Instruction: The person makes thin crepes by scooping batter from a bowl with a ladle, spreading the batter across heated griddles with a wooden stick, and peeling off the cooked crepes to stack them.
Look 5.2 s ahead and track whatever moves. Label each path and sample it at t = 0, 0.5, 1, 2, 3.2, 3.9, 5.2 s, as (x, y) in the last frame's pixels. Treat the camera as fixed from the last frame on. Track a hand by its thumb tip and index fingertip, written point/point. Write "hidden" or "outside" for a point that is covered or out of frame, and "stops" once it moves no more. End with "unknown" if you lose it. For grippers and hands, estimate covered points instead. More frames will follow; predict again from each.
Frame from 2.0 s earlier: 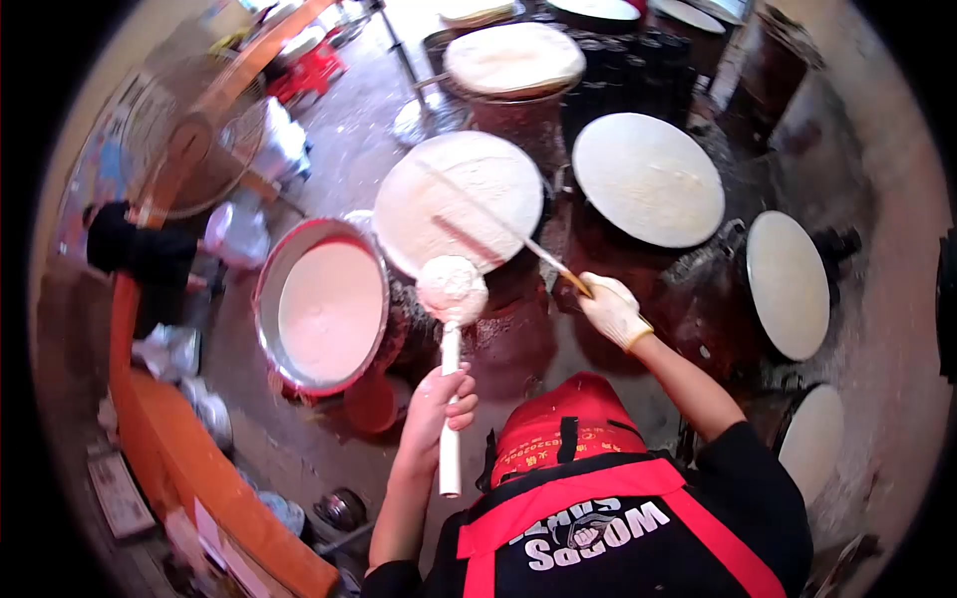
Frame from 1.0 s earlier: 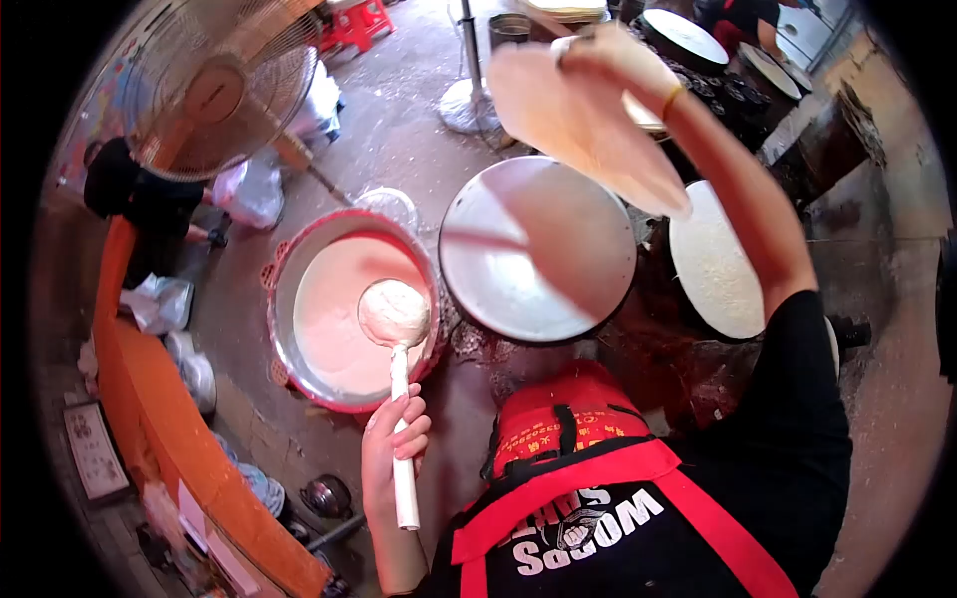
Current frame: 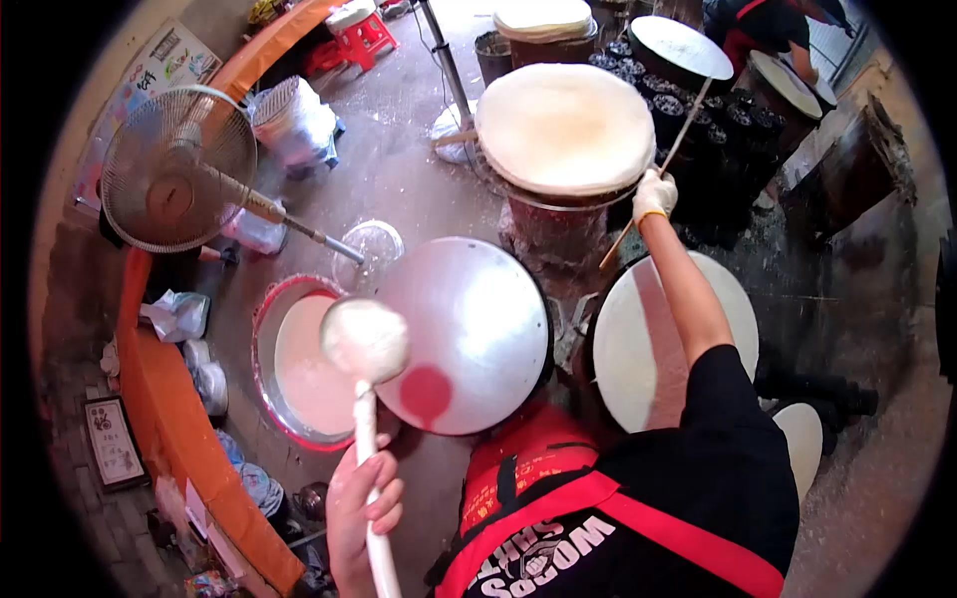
metal ladle with white handle: (365, 407) (437, 311) (311, 370) (368, 484) (410, 543) (342, 496) hidden
long wooden spreading stick: (659, 170) (541, 348) (472, 407) (454, 399) (495, 343) (445, 450) (385, 455)
left hand: (374, 459)/(384, 439) (427, 348)/(422, 333) (318, 399)/(320, 373) (365, 491)/(385, 503) (400, 549)/(418, 547) (337, 501)/(352, 509) unknown
right hand: (652, 166)/(653, 172) (539, 444)/(550, 425) (473, 432)/(482, 411) (464, 409)/(462, 389) (501, 355)/(487, 345) (480, 494)/(481, 474) (392, 463)/(395, 444)

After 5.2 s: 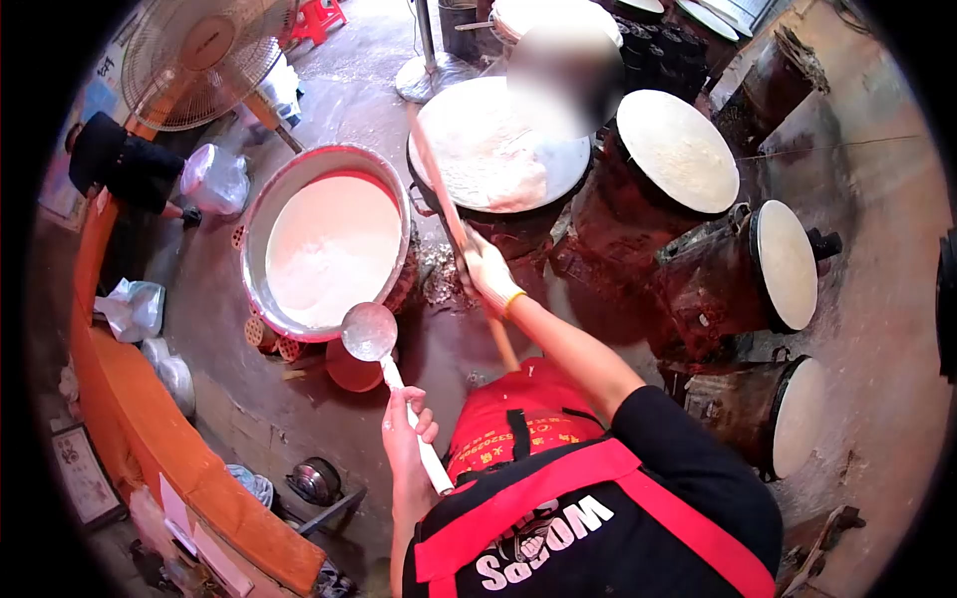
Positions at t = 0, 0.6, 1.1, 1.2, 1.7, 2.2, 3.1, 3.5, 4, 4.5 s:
metal ladle with white handle: hidden (473, 313) (513, 294) (514, 283) (490, 263) (495, 273) (463, 207) (420, 310) (514, 272) (729, 226)
long wooden spreading stick: (461, 239) (579, 208) (599, 143) (595, 136) (547, 192) (593, 178) (588, 202) (574, 220) (698, 204) (761, 216)
right hand: (473, 241)/(472, 224) (598, 232)/(584, 215) (612, 157)/(603, 148) (597, 143)/(590, 138) (560, 191)/(552, 189) (584, 178)/(580, 173) (584, 213)/(580, 205) (570, 243)/(564, 236) (706, 242)/(701, 248) (769, 240)/(771, 244)

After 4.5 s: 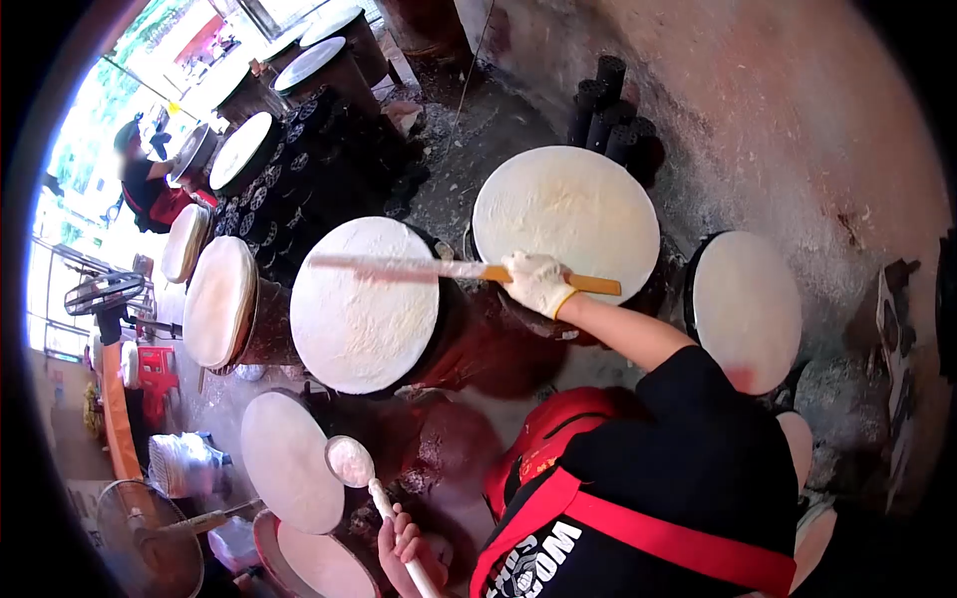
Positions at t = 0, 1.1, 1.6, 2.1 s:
metal ladle with white handle: (381, 501) (374, 391) (354, 418) (351, 470)
long wooden spreading stick: (467, 271) (760, 104) (456, 38) (240, 157)
thin round crepe: (567, 221) (676, 171) (498, 171) (239, 216)
left hand: (387, 522)/(387, 526) (373, 415)/(387, 403) (363, 437)/(369, 422) (363, 475)/(363, 464)
right hand: (501, 280)/(511, 270) (729, 157)/(720, 144) (445, 90)/(444, 89) (241, 147)/(245, 139)

